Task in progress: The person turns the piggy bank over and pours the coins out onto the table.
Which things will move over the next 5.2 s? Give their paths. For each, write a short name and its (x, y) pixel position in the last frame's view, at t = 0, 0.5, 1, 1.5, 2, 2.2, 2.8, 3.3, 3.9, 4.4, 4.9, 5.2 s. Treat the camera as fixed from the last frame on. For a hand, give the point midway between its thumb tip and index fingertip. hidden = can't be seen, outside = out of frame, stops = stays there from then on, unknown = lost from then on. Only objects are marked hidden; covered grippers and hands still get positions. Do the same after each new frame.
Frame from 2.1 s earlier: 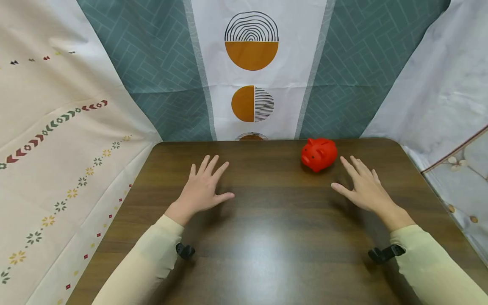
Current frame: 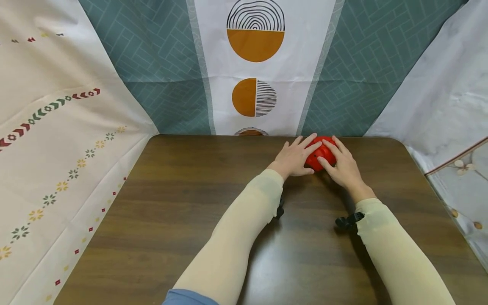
red piggy bank: (321, 153) (320, 154) (314, 157) (307, 160) (300, 165) (296, 168) (289, 173) (285, 176) (283, 177) (281, 177) (278, 178) (275, 179)
left hand: (316, 157) (314, 158) (308, 162) (301, 165) (294, 170) (291, 173) (283, 178) (278, 180) (275, 181) stops

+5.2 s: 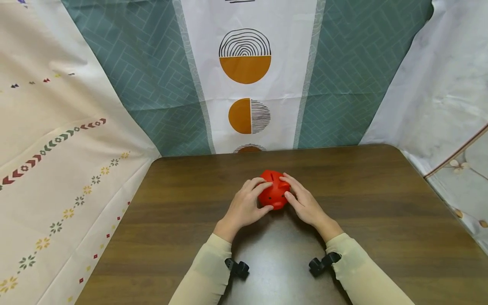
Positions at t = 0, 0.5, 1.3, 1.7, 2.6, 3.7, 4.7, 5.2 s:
left hand: (270, 195) (268, 194) (268, 194) (267, 192) (264, 186) (264, 181) (262, 178) (262, 176)
right hand: (280, 186) (274, 194) (274, 193) (273, 192) (272, 189) stops

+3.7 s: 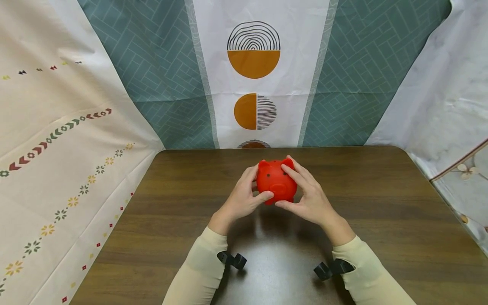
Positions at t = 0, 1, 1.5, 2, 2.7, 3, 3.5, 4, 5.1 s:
left hand: (269, 178) (267, 175) (267, 173) (275, 181) (278, 184) (277, 182) (276, 180) (281, 187) (271, 177)
right hand: (277, 186) (277, 187) (278, 184) (285, 180) (287, 176) (286, 175) (286, 173) (288, 171) (280, 181)

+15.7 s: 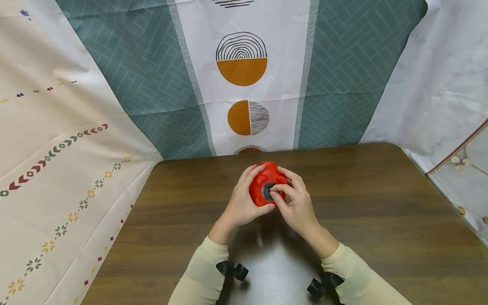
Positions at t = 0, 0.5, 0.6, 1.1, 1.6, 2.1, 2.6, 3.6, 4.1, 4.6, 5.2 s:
red piggy bank: (268, 186) (269, 186) (270, 186) (270, 187) (269, 188) (269, 189) (269, 190) (271, 192) (270, 195) stops
right hand: (269, 193) (269, 194) (269, 194) (269, 195) (269, 196) (269, 196) (269, 197) (269, 199) stops

